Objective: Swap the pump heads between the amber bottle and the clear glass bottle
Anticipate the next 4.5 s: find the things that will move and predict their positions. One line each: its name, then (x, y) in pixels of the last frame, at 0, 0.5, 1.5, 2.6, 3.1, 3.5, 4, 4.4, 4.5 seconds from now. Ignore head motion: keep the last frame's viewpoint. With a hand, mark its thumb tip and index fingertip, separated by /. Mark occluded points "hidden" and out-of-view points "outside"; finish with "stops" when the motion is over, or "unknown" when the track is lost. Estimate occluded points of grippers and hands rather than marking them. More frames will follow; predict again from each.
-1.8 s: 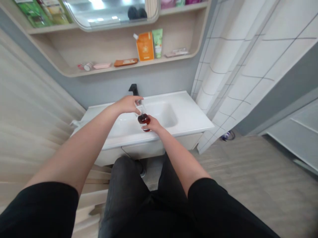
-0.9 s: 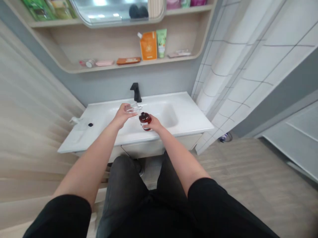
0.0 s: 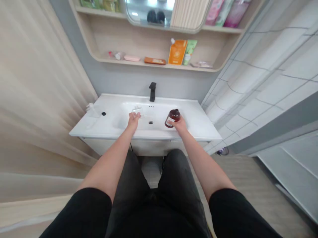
amber bottle: (172, 118) (205, 119) stops
clear glass bottle: (137, 112) (139, 114) (149, 121) (154, 122) stops
white pump head: (90, 125) (90, 125) (90, 125) (99, 123) (89, 122) (98, 120) (139, 113) (143, 116) (144, 118)
left hand: (139, 112)/(136, 114) (142, 114)/(137, 114) (148, 126)/(144, 118) (105, 125)/(97, 119) (93, 127)/(85, 122) (103, 122)/(98, 120) (144, 113)/(142, 112) (144, 114)/(140, 119) (146, 115)/(142, 119)
right hand: (167, 121)/(172, 116) (198, 119)/(205, 115) (149, 127)/(150, 116) (155, 128)/(153, 119) stops

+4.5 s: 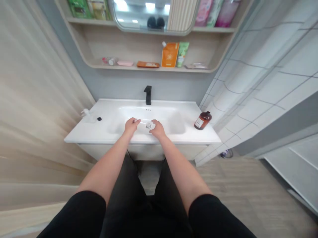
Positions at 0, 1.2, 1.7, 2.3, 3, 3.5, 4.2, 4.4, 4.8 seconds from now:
left hand: (141, 120)/(137, 124) (145, 125)/(145, 120) (146, 125)/(145, 120) (144, 125)/(144, 118) (144, 125)/(143, 117) (144, 126)/(143, 117) (147, 125)/(144, 120) (146, 125)/(144, 121) (144, 123)/(141, 117)
right hand: (151, 132)/(150, 122) (146, 131)/(148, 122) stops

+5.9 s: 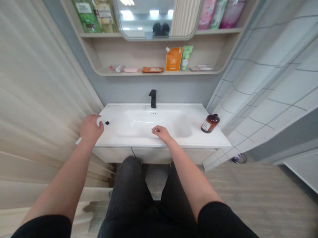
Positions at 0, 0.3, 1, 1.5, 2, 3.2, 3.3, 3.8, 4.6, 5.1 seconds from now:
amber bottle: (210, 124) (210, 124) (210, 124) (210, 124) (211, 124) (159, 129) stops
clear glass bottle: (99, 124) (93, 131) stops
small black cap: (107, 123) (117, 125) (136, 129) (147, 132) (147, 132) (157, 119) (156, 121) (155, 123) stops
left hand: (101, 123)/(101, 117) (112, 125)/(112, 123) (114, 123)/(116, 124) (148, 134)/(150, 133) (148, 134)/(149, 133) (157, 119)/(156, 119) (160, 120)/(159, 119) (158, 124)/(158, 123) (158, 124)/(159, 118) (157, 126)/(156, 119)
right hand: (152, 132)/(153, 132) (152, 132)/(153, 132) (153, 131)/(153, 131) (161, 128)/(162, 126) (203, 123)/(220, 119) (155, 132)/(158, 125) stops

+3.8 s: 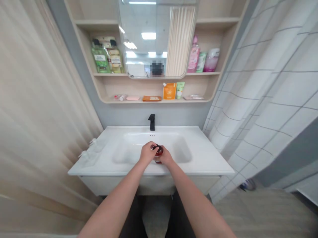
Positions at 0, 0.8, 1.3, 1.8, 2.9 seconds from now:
amber bottle: (158, 153) (158, 154) (157, 153) (159, 151) (204, 146)
small black cap: (155, 147) (157, 148) (155, 148) (161, 145) (209, 139)
left hand: (157, 148)/(157, 147) (157, 149)/(158, 142) (157, 150)/(155, 143) (139, 159)/(137, 160) (138, 160)/(136, 162)
right hand: (154, 159)/(158, 150) (155, 159)/(157, 150) (154, 159)/(156, 149) (154, 153)/(160, 145) (198, 144)/(205, 141)

